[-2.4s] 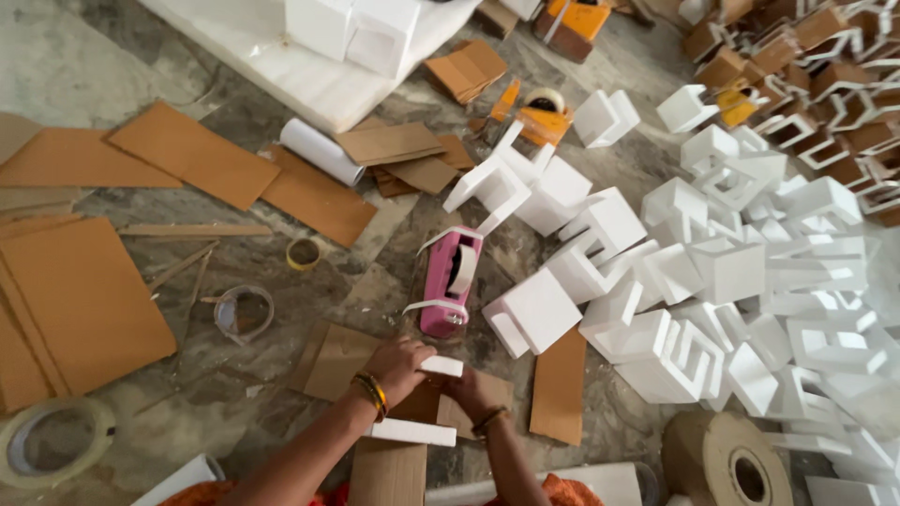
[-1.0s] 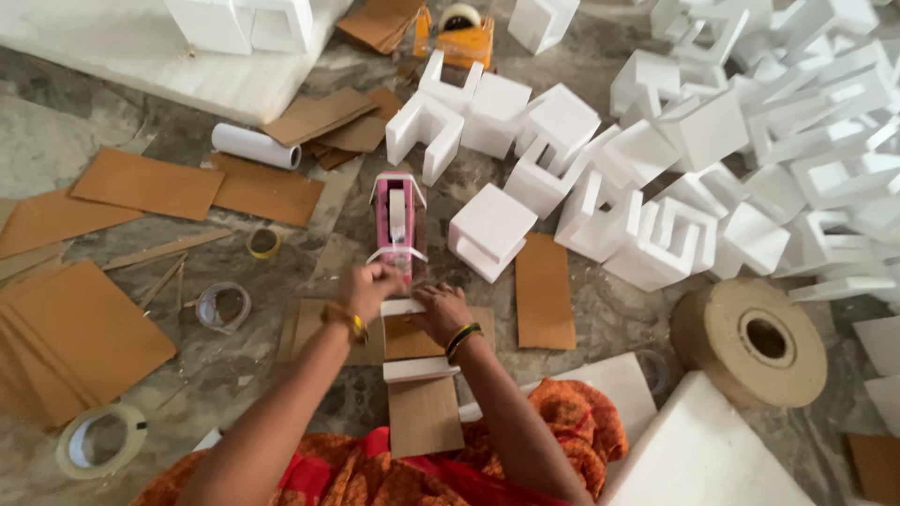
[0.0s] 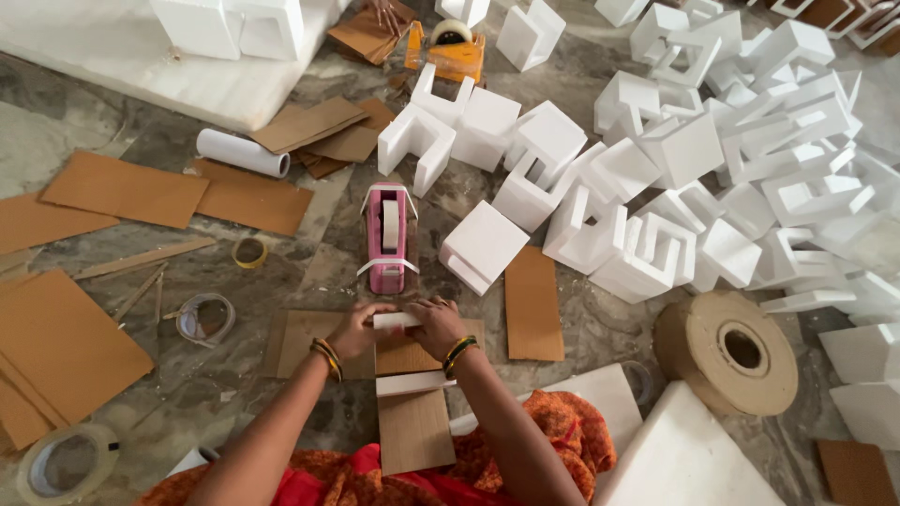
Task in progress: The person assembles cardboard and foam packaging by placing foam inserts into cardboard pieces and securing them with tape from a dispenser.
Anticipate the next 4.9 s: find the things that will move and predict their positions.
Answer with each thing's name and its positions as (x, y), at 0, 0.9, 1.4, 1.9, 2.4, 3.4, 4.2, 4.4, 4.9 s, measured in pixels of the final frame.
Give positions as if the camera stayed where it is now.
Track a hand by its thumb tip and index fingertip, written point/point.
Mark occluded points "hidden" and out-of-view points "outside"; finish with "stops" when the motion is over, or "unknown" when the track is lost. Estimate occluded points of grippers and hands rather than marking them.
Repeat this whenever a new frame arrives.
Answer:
white U-shaped foam piece: (406, 353) (404, 371) (374, 358) (438, 324) (397, 346) (394, 355) (387, 342) (389, 344) (388, 335)
long brown cardboard strip: (415, 427) (415, 434) (397, 347) (411, 262) (393, 258) hidden hidden hidden hidden
short orange-brown cardboard strip: (404, 354) (402, 369) (369, 378) (468, 357) (387, 380) (394, 357) (384, 342) stops
left hand: (396, 325)/(390, 310) (389, 322)/(382, 320) (370, 346)/(357, 307) (287, 285)/(261, 255) (354, 318)/(353, 270) (372, 345)/(368, 297) (379, 319)/(387, 299) stops
right hand: (408, 332)/(405, 307) (409, 343)/(404, 319) (404, 356)/(408, 306) (482, 322)/(478, 296) (411, 321)/(412, 290) (407, 332)/(404, 313) (426, 318)/(420, 290) (432, 270)/(429, 266) (418, 340)/(415, 342)

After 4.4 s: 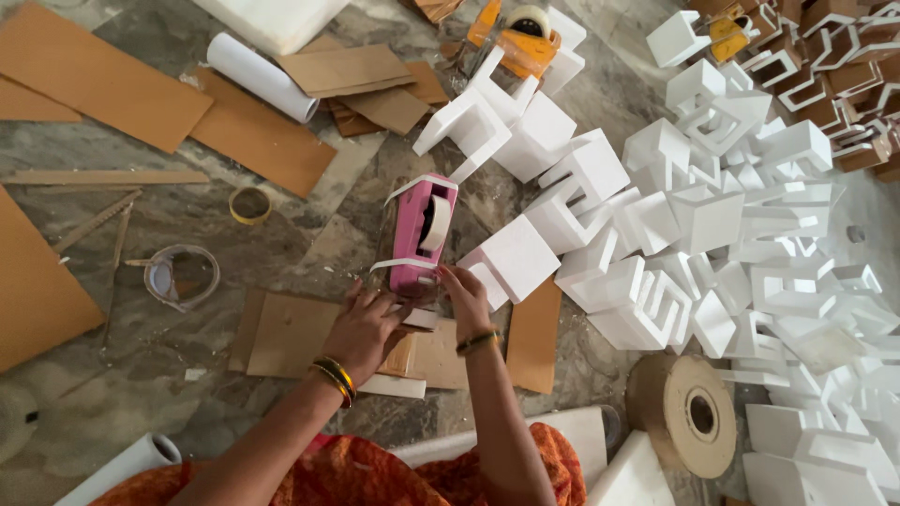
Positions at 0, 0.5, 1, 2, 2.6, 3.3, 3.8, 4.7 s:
white U-shaped foam piece: (402, 354) (403, 345) (404, 350) (387, 383) (398, 372) (406, 380) (410, 374) (417, 379)
short orange-brown cardboard strip: (399, 354) (395, 349) (394, 358) (384, 390) (393, 376) (404, 380) (409, 378) (415, 378)
left hand: (396, 329)/(407, 305) (401, 323)/(407, 301) (401, 326)/(409, 304) (408, 357)/(402, 333) (393, 351)/(398, 322) (412, 255)/(396, 261) (401, 354)/(396, 338) (407, 290)/(401, 290)
right hand: (446, 275)/(441, 268) (419, 346)/(413, 347) (411, 329)/(428, 313) (414, 322)/(406, 320) (421, 351)/(420, 325) stops

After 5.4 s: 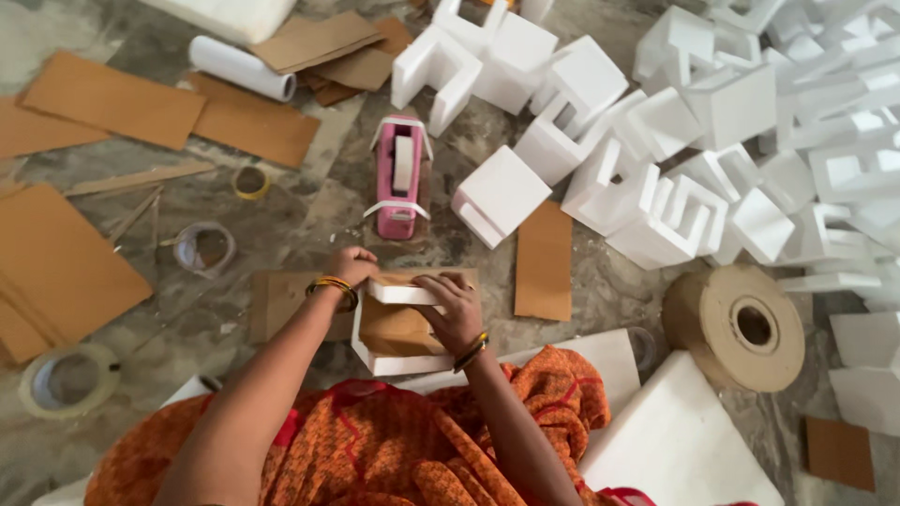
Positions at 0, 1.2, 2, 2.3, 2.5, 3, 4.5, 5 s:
white U-shaped foam piece: (398, 329) (392, 281) (407, 284) (410, 280) (407, 282) (396, 281) (425, 327) (465, 309)
long brown cardboard strip: (398, 278) hidden hidden hidden hidden hidden (428, 287) (480, 286)
short orange-brown cardboard strip: (398, 330) (388, 295) (405, 290) (408, 289) (403, 290) (394, 286) (422, 345) hidden
left hand: (384, 270)/(376, 262) (368, 277)/(368, 241) (369, 277)/(371, 240) (369, 277)/(371, 240) (368, 277)/(370, 239) (379, 284)/(372, 248) (407, 324)/(414, 300) (413, 310)/(413, 271)
right hand: (415, 310)/(416, 285) (412, 197)/(410, 204) (396, 280)/(388, 277) (401, 279)/(388, 266) (378, 300)/(378, 286) (415, 301)/(428, 258) (439, 272)/(439, 276) (522, 287)/(513, 282)

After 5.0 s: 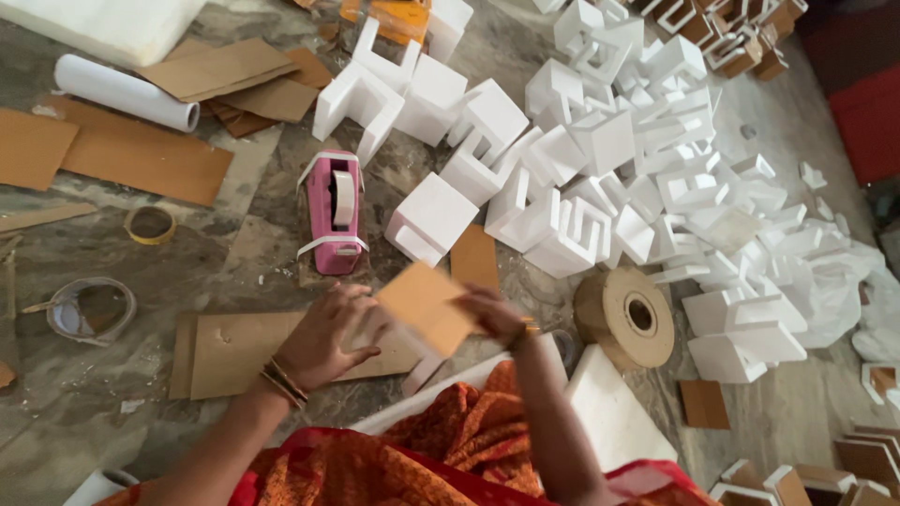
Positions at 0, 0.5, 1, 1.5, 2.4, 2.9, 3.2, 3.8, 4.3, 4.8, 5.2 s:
white U-shaped foam piece: (433, 215) (433, 215) (444, 244) (409, 349) (366, 337) (335, 345) (338, 346) (332, 349) (322, 348) (322, 344) (348, 333)
white U-shaped foam piece: (415, 242) (415, 242) (464, 256) (374, 370) (412, 200) stops
long brown cardboard strip: (288, 351) (288, 351) (288, 351) (299, 357) (298, 355) (293, 360) (307, 358) (295, 351) (281, 349) stops
left hand: (378, 347)/(373, 307) (307, 285)/(296, 256) (257, 287)/(243, 262) (211, 327)/(204, 326) (243, 329)/(217, 317) (297, 321)/(281, 337) (311, 339)/(282, 341) (311, 336)/(279, 339) (339, 405)/(297, 307) (330, 403)/(302, 308) (342, 396)/(329, 300)
right hand: (467, 301)/(456, 298) (571, 290)/(562, 286) (444, 259)/(466, 238) (422, 344)/(452, 297) (397, 341)/(423, 287) (362, 353)/(389, 297) (413, 328)/(442, 306) (396, 332)/(380, 326) (389, 352)/(377, 326) (383, 371)/(361, 326) (447, 297)/(498, 267)

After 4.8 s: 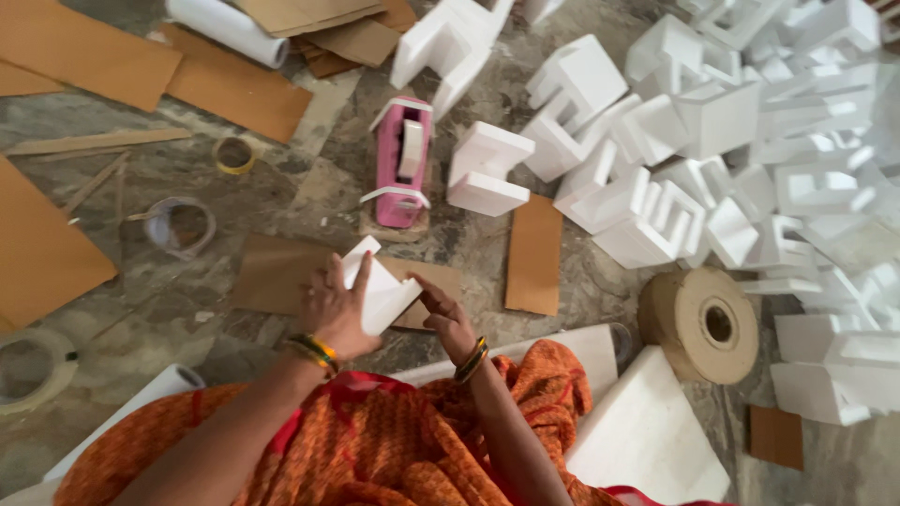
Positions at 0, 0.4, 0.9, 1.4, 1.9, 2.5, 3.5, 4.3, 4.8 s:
white U-shaped foam piece: (377, 288) (399, 284) (391, 286) (365, 308) (381, 260) (381, 285) (400, 282) stops
long brown cardboard strip: (352, 284) (352, 284) (352, 284) (352, 284) (352, 284) (352, 284) (352, 284) (365, 352) (375, 354)
short orange-brown cardboard strip: (533, 254) (541, 237) (508, 231) (362, 284) (375, 299) (363, 309) (375, 276) stops
left hand: (375, 345)/(363, 250) (387, 341)/(389, 248) (374, 341)/(387, 251) (383, 333)/(368, 263) (373, 312)/(341, 239) (371, 311)/(369, 259) (381, 335)/(379, 262) (381, 247)/(366, 221) (389, 258)/(384, 230)
right hand: (429, 327)/(414, 280) (502, 268)/(560, 247) (506, 314)/(520, 254) (376, 331)/(377, 269) (372, 315)/(375, 279) (372, 314)/(374, 293) (427, 277)/(436, 242) (424, 265)/(431, 237) (428, 262)/(434, 238)

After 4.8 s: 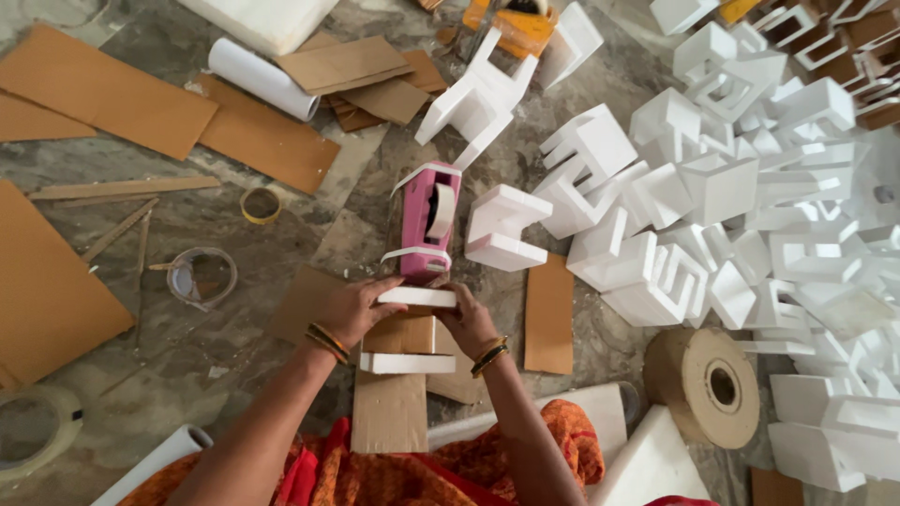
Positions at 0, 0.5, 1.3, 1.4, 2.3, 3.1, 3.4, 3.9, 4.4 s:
white U-shaped foam piece: (412, 330) (409, 332) (404, 327) (407, 327) (393, 348) (392, 352) (393, 351) (397, 340) (405, 332)
long brown cardboard strip: (390, 408) (389, 408) (389, 391) (389, 396) (358, 416) (355, 417) (349, 414) (353, 410) (374, 396)
short orange-brown cardboard strip: (401, 333) (399, 334) (392, 330) (394, 332) (388, 351) (391, 351) (388, 351) (389, 344) (393, 331)
left hand: (404, 309)/(399, 280) (396, 309)/(399, 281) (394, 307)/(395, 279) (394, 305)/(396, 279) (399, 326)/(398, 304) (401, 326)/(400, 306) (400, 327)/(399, 307) (399, 318)/(400, 298) (384, 318)/(383, 288)
right hand: (439, 312)/(445, 288) (455, 294)/(448, 270) (430, 308)/(430, 314) (428, 307)/(437, 308) (406, 328)/(418, 306) (423, 296)/(415, 293) (416, 304)/(411, 300) (403, 325)/(401, 306) (421, 318)/(419, 301)

